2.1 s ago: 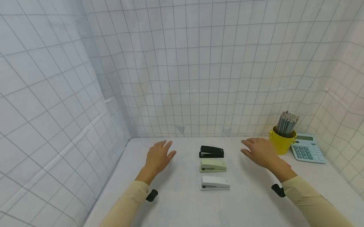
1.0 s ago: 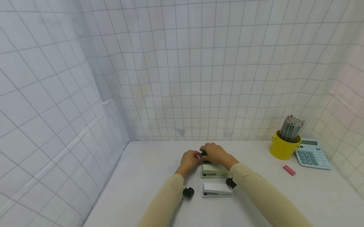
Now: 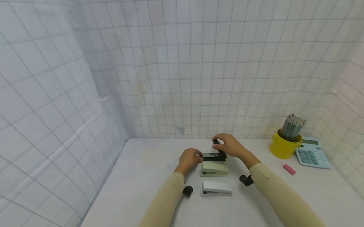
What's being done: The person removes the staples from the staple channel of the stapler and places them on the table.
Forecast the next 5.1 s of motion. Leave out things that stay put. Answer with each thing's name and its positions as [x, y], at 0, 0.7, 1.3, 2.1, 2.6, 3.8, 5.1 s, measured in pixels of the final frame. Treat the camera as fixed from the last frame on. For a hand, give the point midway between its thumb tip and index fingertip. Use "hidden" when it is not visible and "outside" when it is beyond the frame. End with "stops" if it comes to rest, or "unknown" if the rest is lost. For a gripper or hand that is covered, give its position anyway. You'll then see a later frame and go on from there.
black stapler: [215, 155] [220, 155] [223, 155] stops
strip of staples: hidden hidden hidden hidden hidden [205, 153] [246, 162]
right hand: [206, 142] [230, 142] [239, 151] [205, 156] [202, 157] [201, 149] [243, 163]

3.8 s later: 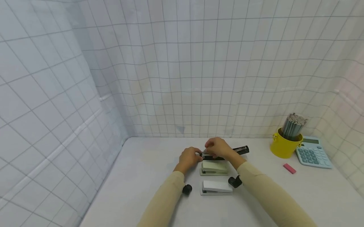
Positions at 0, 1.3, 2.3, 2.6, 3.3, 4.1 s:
strip of staples: [205, 152] [247, 162] stops
left hand: [196, 156] [197, 156] [194, 168] [197, 170] stops
right hand: [201, 148] [243, 162] [232, 154] [213, 162] [196, 167] [197, 164]

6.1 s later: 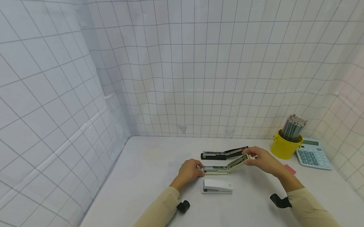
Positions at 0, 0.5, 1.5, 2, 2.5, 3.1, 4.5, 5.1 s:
right hand: [237, 158] [239, 161] [204, 172] [205, 170] [204, 171] [205, 169] [206, 168] [202, 164]

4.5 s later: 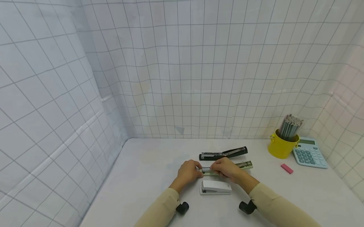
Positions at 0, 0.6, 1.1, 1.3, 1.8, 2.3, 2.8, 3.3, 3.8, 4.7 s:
strip of staples: hidden [205, 167] [204, 166] [207, 165] [235, 166] [245, 181] stops
left hand: [197, 172] [197, 172] [197, 172] [197, 172] [197, 172] [197, 171] [197, 172] [194, 172] [198, 189] [198, 192]
right hand: [204, 169] [200, 165] [199, 165] [202, 162] [229, 167] [242, 183] [242, 183] [236, 180] [207, 180] [196, 186]

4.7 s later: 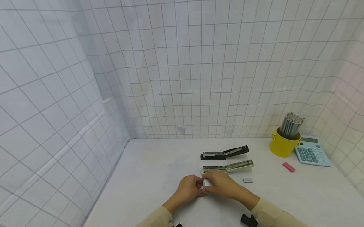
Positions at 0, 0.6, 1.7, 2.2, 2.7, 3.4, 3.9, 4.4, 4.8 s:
white stapler: [210, 187] [217, 185] [230, 186] stops
right hand: [197, 185] [208, 176] [247, 183] [248, 183] [210, 184] [208, 194] [204, 191] [207, 188] [206, 186]

